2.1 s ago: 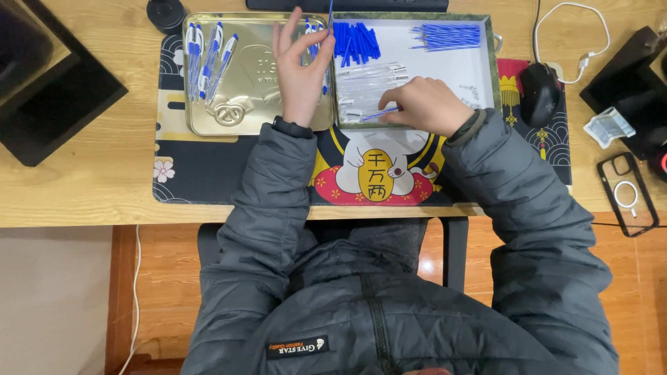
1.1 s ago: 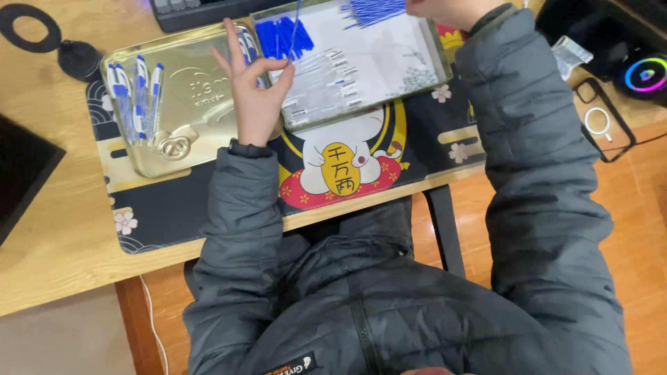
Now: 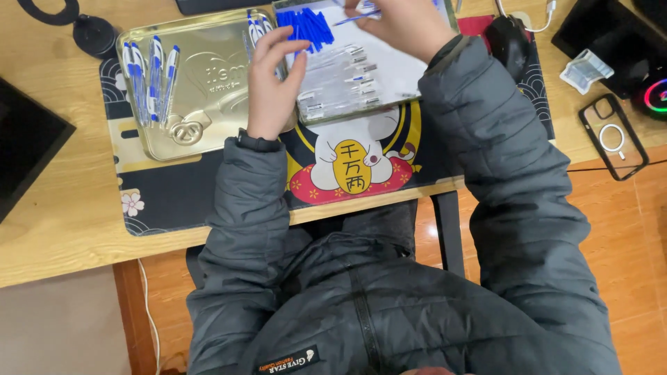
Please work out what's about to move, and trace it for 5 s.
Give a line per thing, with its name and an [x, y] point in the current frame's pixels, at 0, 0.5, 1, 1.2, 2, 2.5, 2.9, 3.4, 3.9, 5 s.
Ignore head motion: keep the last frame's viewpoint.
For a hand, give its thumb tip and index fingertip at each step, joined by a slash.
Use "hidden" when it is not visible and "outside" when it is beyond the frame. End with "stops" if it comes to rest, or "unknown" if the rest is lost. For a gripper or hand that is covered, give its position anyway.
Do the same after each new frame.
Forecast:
thin blue ink refill: hidden hidden [363, 8] [365, 6] [369, 16] hidden hidden hidden [374, 21] [403, 38]
left hand: [302, 56]/[310, 47] [281, 46]/[290, 38] [289, 48]/[297, 40] [290, 49]/[299, 41] [294, 55]/[304, 47] [295, 54]/[305, 47] [297, 54]/[306, 48] [300, 56]/[310, 49] [303, 58]/[311, 51] [306, 59]/[314, 52]

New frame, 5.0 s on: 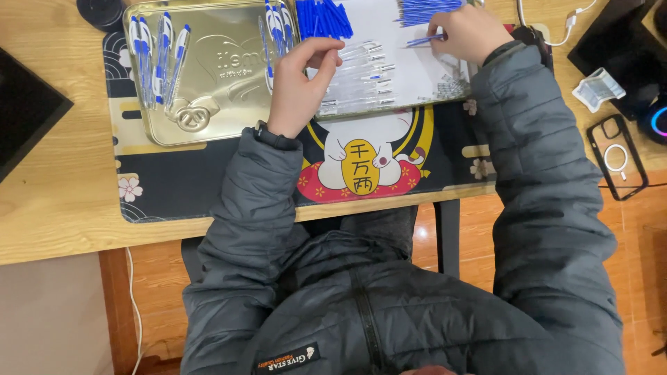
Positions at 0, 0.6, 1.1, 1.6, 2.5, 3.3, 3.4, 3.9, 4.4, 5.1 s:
thin blue ink refill: [425, 40] [387, 34] [397, 34] [410, 34] [393, 40] [376, 82] [368, 85] [375, 90] [394, 43] [422, 44]
clear pen with white clip: [177, 64] [177, 64] [177, 64] [189, 36] [254, 22] [337, 68] [333, 68] [340, 59] [365, 68] [354, 76]
left hand: [333, 53]/[342, 47] [333, 55]/[343, 49] [330, 53]/[340, 46] [210, 50]/[200, 37] [260, 29]/outside [329, 42]/[324, 23] [329, 43]/[324, 25] [336, 46]/[327, 26] [355, 63]/[351, 47] [355, 66]/[350, 64]
right hand: [432, 43]/[434, 31] [398, 31]/[396, 21] [425, 30]/[433, 19] [402, 33]/[402, 35] [388, 31]/[373, 34] [355, 69]/[343, 57] [350, 70]/[339, 60] [353, 65]/[345, 56] [378, 50]/[364, 45] [384, 47]/[378, 35]

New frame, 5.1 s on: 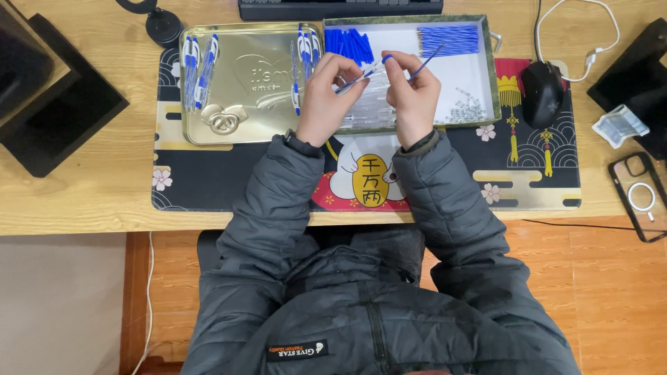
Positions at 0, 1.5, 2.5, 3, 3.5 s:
thin blue ink refill: [425, 63] [344, 41] hidden hidden [467, 58]
clear pen with white clip: [356, 80] [302, 41] [394, 35] [407, 62] hidden
thin blue ink refill: hidden hidden [373, 64] [373, 52] [352, 47]
left hand: [366, 79]/[360, 77] [302, 40]/[269, 11] [366, 80]/[372, 73] [359, 76]/[365, 69] [349, 63]/[355, 59]
right hand: [391, 63]/[387, 54] [333, 45]/[327, 64] [415, 23]/[416, 22] [393, 30]/[394, 30] [456, 76]/[464, 73]

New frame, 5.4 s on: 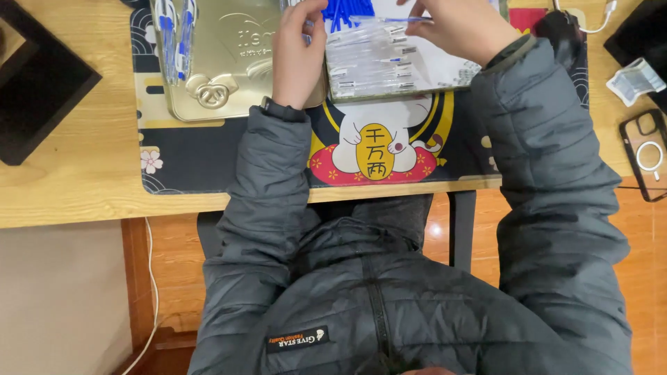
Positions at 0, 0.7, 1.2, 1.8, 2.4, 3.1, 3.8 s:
thin blue ink refill: [406, 20] [386, 22] [422, 20] [480, 17] [453, 36] [418, 48] [405, 53]
clear pen with white clip: hidden hidden [283, 15] [382, 29] [355, 19] [357, 17] [361, 40]
left hand: [316, 21]/[325, 4] [285, 54]/[282, 26] [279, 32]/[275, 13] [372, 40]/[374, 24] [351, 29]/[352, 7] [358, 31]/[355, 12] [358, 30]/[356, 11]
right hand: [410, 28]/[417, 18] [384, 43]/[384, 36] unknown

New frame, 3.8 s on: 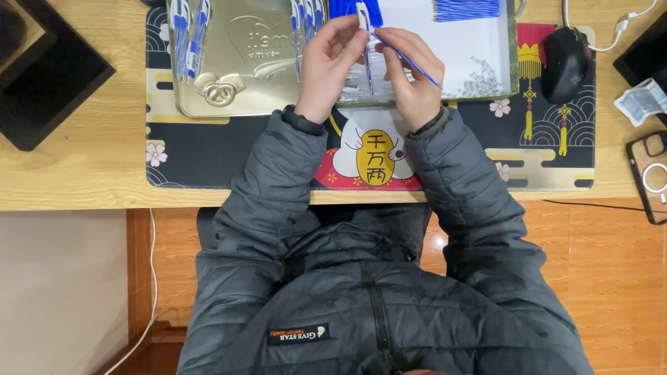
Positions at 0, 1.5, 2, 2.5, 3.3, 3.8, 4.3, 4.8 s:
thin blue ink refill: [409, 61] [415, 51] [466, 55] [447, 39] outside outside outside [404, 30]
clear pen with white clip: [367, 47] [373, 53] [373, 23] [377, 46] [350, 17] outside outside [341, 14]
blue pen plunger: hidden hidden [385, 3] [405, 24] outside outside hidden hidden
left hand: [364, 37]/[364, 18] [374, 49]/[375, 32] [370, 41]/[369, 31] [385, 54]/[377, 44] [348, 27]/[349, 22] outside [331, 9]/[334, 5] [325, 8]/outside
right hand: [385, 55]/[379, 35] [386, 47]/[379, 38] [441, 36]/[417, 19] [410, 37]/[405, 26] outside outside outside/[351, 22] [370, 34]/[357, 20]

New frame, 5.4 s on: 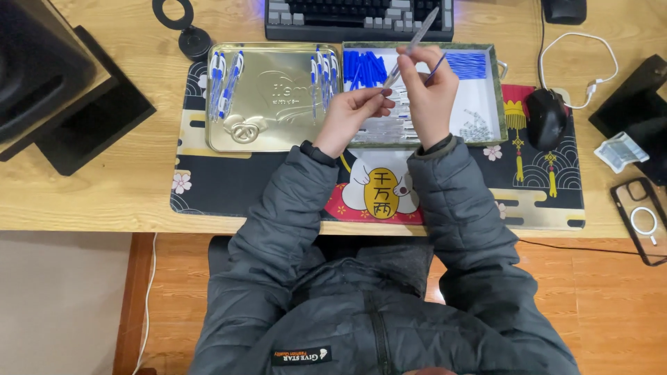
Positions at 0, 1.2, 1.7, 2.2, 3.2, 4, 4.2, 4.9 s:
thin blue ink refill: [436, 68] [462, 101] [439, 88] [447, 47] [409, 95] [459, 69] stops
clear pen with white clip: [414, 44] hidden [428, 70] [436, 37] [382, 94] hidden hidden hidden
thin blue ink refill: [389, 83] [386, 63] [403, 82] hidden hidden hidden hidden hidden
left hand: [380, 96]/[389, 88] [372, 89]/[382, 86] [388, 106]/[397, 102] [375, 90]/[382, 74] [346, 74]/[347, 57] [312, 83]/[308, 73] [334, 95]/[329, 83] [331, 100]/[335, 87]
right hand: [404, 58]/[403, 57] [453, 120]/[459, 115] [412, 86]/[422, 90] [450, 45]/[457, 46] [401, 104]/[402, 92] [446, 72]/[437, 108] [451, 70]/[434, 95] [453, 74]/[439, 97]

